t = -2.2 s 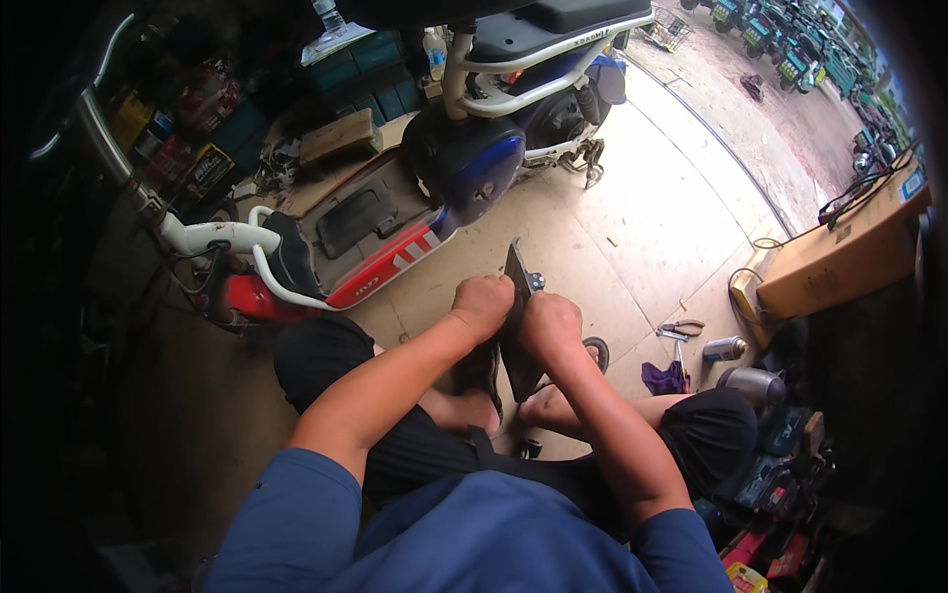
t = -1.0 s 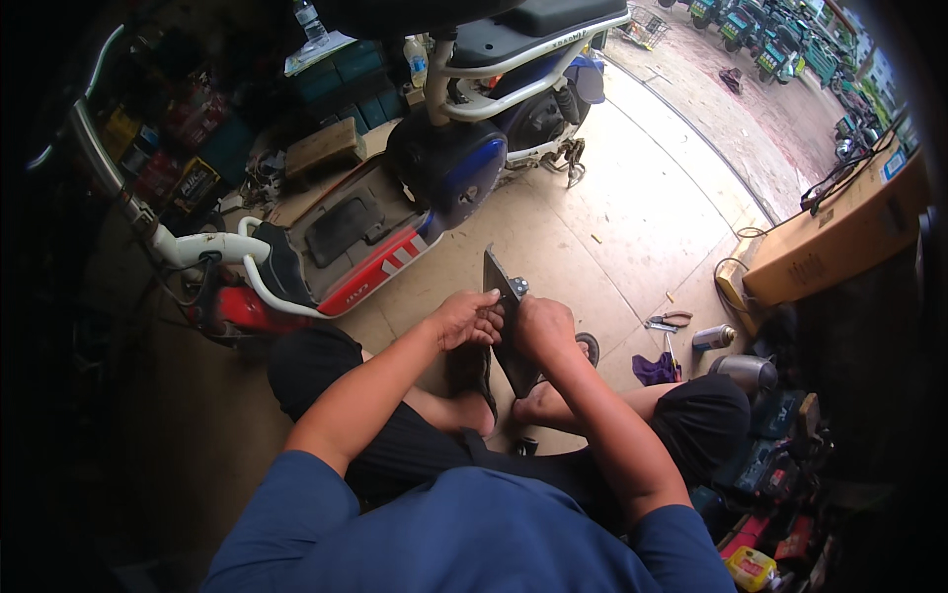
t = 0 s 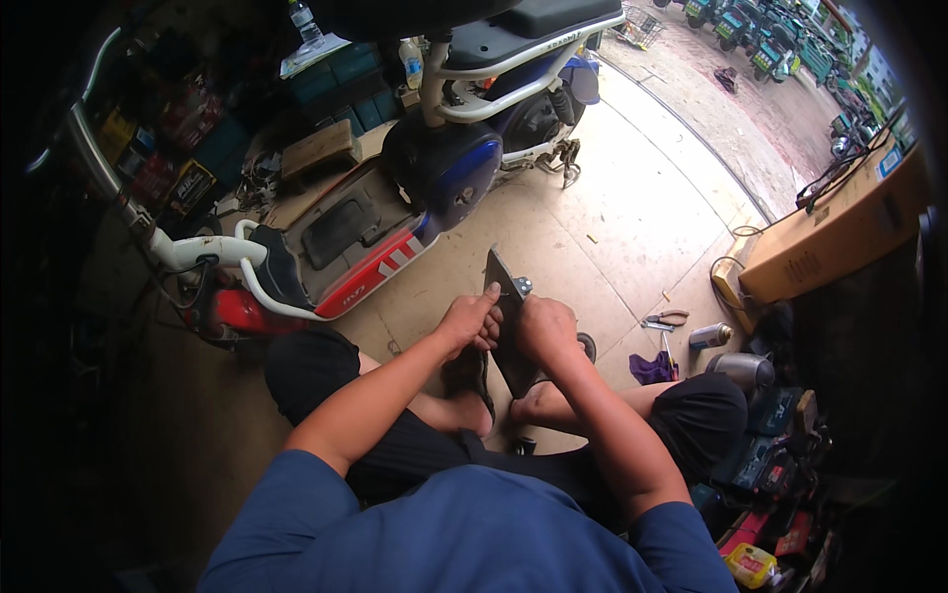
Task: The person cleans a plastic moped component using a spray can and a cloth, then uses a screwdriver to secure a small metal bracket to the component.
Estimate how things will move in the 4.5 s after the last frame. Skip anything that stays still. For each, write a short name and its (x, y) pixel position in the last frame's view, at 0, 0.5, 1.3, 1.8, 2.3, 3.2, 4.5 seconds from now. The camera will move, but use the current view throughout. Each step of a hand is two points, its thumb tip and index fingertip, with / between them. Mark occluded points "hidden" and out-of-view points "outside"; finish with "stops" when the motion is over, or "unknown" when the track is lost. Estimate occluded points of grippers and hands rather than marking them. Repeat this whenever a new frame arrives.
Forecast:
black plastic panel with lock: (508, 320) (507, 322) (524, 245) (518, 283) (513, 306) (540, 300) (548, 293)
small key with black head: (499, 298) (505, 299) hidden hidden (523, 316) (546, 309) (549, 306)
left hand: (499, 294)/(498, 319) (506, 285)/(506, 313) (552, 322)/(558, 303) (533, 311)/(541, 334) (489, 309)/(479, 281) (518, 314)/(509, 310) (521, 312)/(514, 311)
right hand: (525, 313)/(531, 318) (527, 316)/(538, 320) (591, 314)/(597, 296) (568, 330)/(568, 322) (561, 306)/(551, 291) (541, 314)/(550, 316) (561, 301)/(545, 309)

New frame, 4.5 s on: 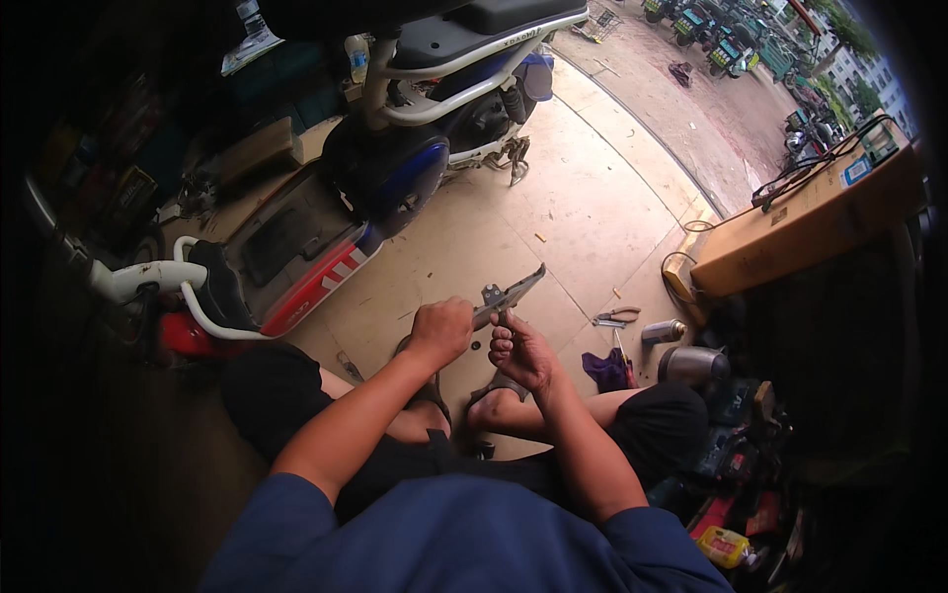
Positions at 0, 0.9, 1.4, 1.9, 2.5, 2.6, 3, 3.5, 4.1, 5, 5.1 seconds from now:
black plastic panel with lock: (498, 299) (496, 301) (496, 305) (499, 305) (497, 303) (497, 303) (496, 302) (499, 304) (498, 306) (495, 305) (478, 297)
left hand: (471, 321)/(463, 319) (475, 320)/(463, 316) (474, 320)/(462, 316) (475, 320)/(462, 317) (477, 318)/(463, 316) (478, 317)/(464, 315) (480, 314)/(463, 314) (480, 316)/(464, 315) (481, 315)/(462, 315) (478, 306)/(457, 308) (467, 296)/(447, 300)

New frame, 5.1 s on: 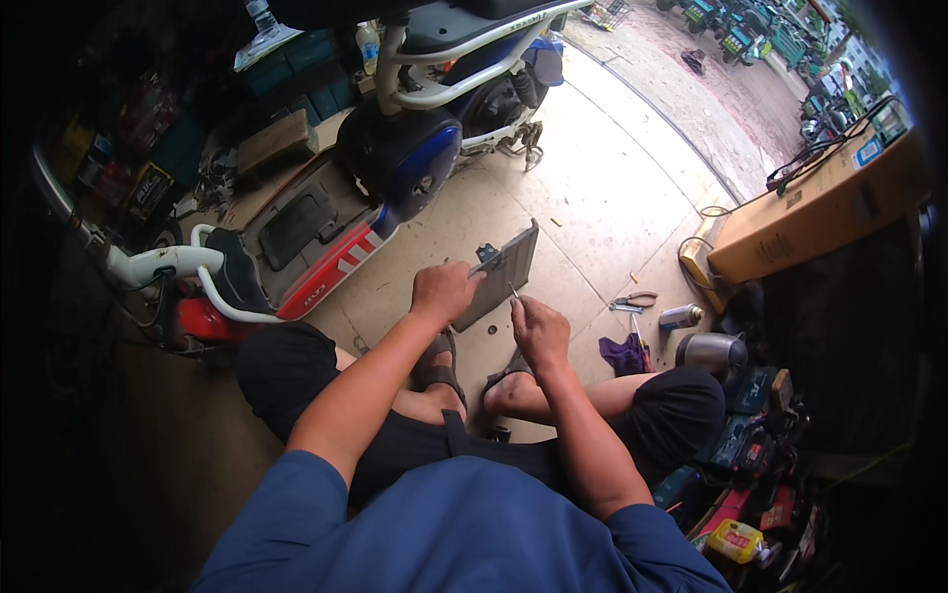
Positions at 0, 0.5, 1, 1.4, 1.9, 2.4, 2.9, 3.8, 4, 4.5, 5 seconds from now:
small key with black head: (515, 296) (557, 315) (584, 328) (584, 328) (584, 328) hidden hidden hidden hidden hidden hidden
aerosol spray can: (680, 317) (680, 317) (689, 317) (680, 314) (670, 223) (629, 249) (575, 234) (588, 215) (588, 215) (586, 226) (595, 262)
left hand: (482, 278)/(462, 282) (474, 275)/(456, 279) (478, 291)/(459, 293) (481, 296)/(463, 297) (486, 300)/(470, 300) (478, 293)/(465, 293) (476, 294)/(462, 294) (467, 296)/(453, 296) (468, 296)/(454, 296) (472, 299)/(458, 296) (470, 280)/(457, 289)
right hand: (516, 302)/(521, 307) (571, 322)/(585, 329) (688, 314)/(705, 323) (680, 321)/(698, 328) (673, 224)/(693, 227) (660, 253)/(643, 230) (582, 258)/(588, 212) (579, 256)/(578, 224) (580, 253)/(580, 224) (588, 247)/(590, 223) (615, 255)/(583, 223)

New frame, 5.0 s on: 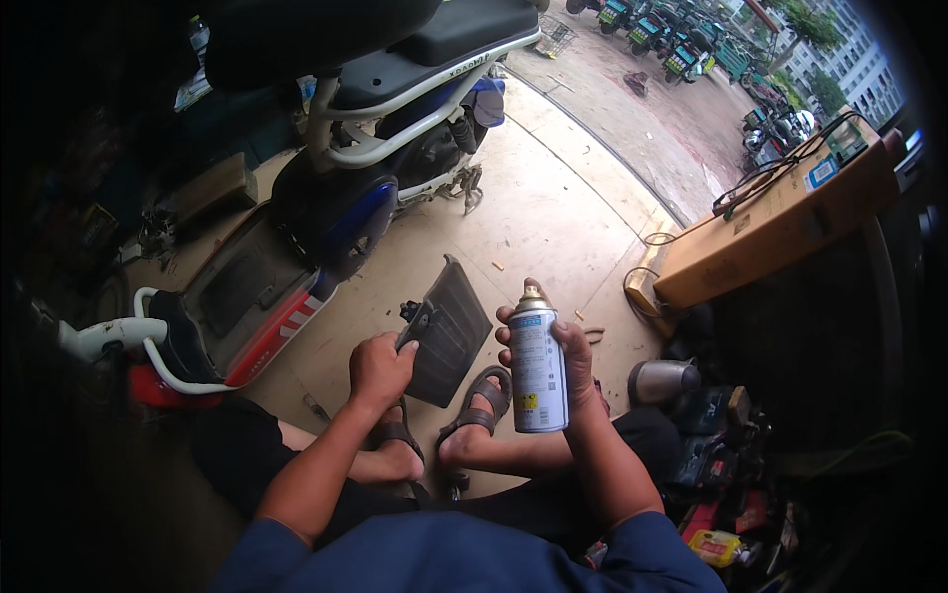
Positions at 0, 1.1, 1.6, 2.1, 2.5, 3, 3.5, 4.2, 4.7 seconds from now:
black plastic panel with lock: (443, 335) (454, 359) (456, 359) (455, 361) (456, 362) (442, 358) (439, 364) (439, 364) (420, 347)
aerosol spray can: (538, 363) (463, 379) (461, 378) (461, 376) (463, 376) (466, 371) (467, 371) (473, 370) (632, 295)
left hand: (414, 344)/(402, 353) (424, 362)/(412, 372) (424, 359)/(414, 364) (427, 362)/(414, 370) (427, 361)/(416, 372) (417, 357)/(405, 365) (422, 365)/(407, 368) (419, 359)/(405, 363) (387, 348)/(373, 354)
right hand: (560, 325)/(526, 287) (450, 384)/(452, 339) (450, 382)/(452, 337) (450, 381)/(453, 337) (450, 382)/(453, 338) (457, 383)/(458, 346) (455, 379)/(460, 346) (462, 372)/(472, 334) (625, 277)/(658, 252)

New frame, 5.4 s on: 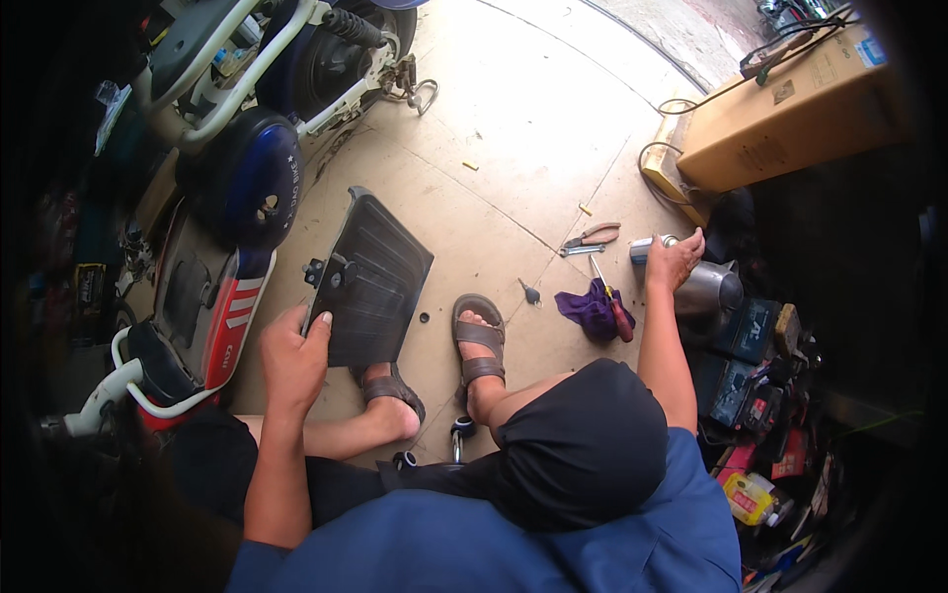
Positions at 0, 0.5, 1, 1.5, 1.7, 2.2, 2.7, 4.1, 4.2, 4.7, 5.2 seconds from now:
black plastic panel with lock: (370, 285) (319, 287) (250, 311) (278, 311) (294, 287) (319, 293) (308, 280) (263, 299) (258, 298) (260, 310) (273, 302)
small key with black head: (530, 294) (517, 283) (549, 279) (583, 274) (568, 203) (171, 321) (201, 326) (162, 351) (161, 354) (162, 352) (166, 341)
left hand: (324, 316)/(318, 323) (268, 335)/(264, 348) (219, 357)/(214, 357) (223, 327)/(220, 336) (238, 303)/(238, 319) (256, 290)/(258, 309) (251, 284)/(253, 306) (228, 295)/(239, 300) (227, 299)/(237, 303) (225, 303)/(237, 312) (231, 297)/(240, 312)
right hand: (658, 237)/(694, 231) (512, 292)/(518, 283) (434, 310)/(432, 310) (577, 272)/(579, 267) (563, 204)/(562, 197) (279, 238)/(274, 203) (290, 274)/(292, 243) (267, 282)/(249, 269) (265, 281)/(247, 271) (271, 273)/(249, 267) (258, 281)/(250, 263)

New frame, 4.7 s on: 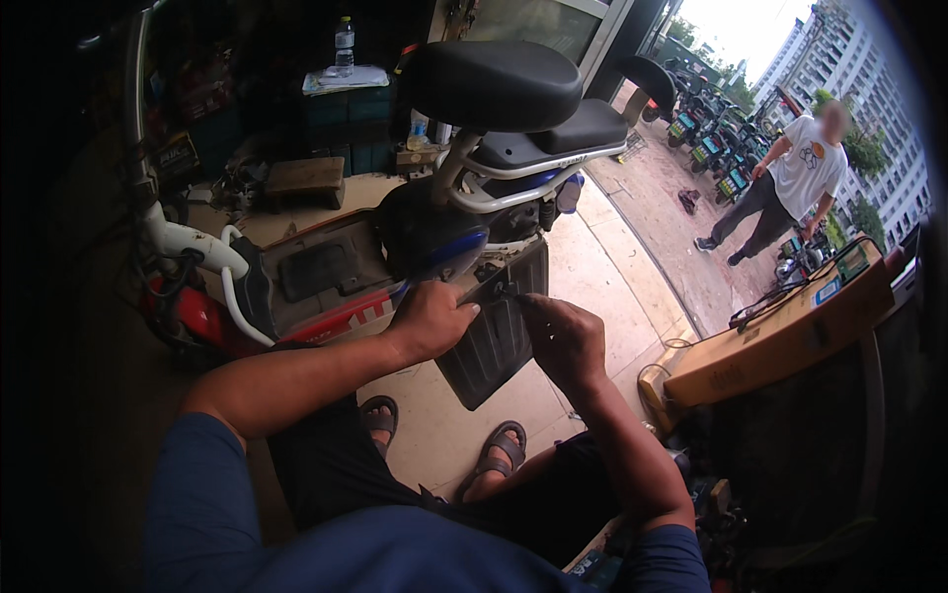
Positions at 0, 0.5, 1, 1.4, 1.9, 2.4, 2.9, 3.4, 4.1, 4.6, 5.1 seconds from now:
black plastic panel with lock: (492, 323) (492, 326) (489, 329) (486, 328) (487, 331) (496, 323) (489, 320) (486, 322) (525, 296) (524, 311) (546, 283)
small key with black head: (514, 296) (516, 296) (511, 298) (505, 301) (501, 310) (510, 312) (512, 307) (502, 310) (518, 313) (521, 320) (540, 298)
left hand: (477, 305)/(460, 315) (472, 305)/(454, 317) (467, 309)/(450, 317) (472, 314)/(455, 319) (478, 319)/(460, 320) (484, 320)/(467, 318) (479, 320)/(461, 317) (471, 319)/(452, 317) (483, 316)/(472, 311) (485, 327)/(474, 323) (503, 308)/(490, 304)
right hand: (533, 310)/(527, 301) (525, 309)/(526, 300) (518, 311)/(521, 303) (514, 318)/(512, 311) (505, 316)/(520, 332) (507, 321)/(526, 330) (520, 326)/(524, 321) (509, 309)/(503, 339) (514, 319)/(515, 340) (524, 319)/(509, 349) (547, 294)/(543, 318)

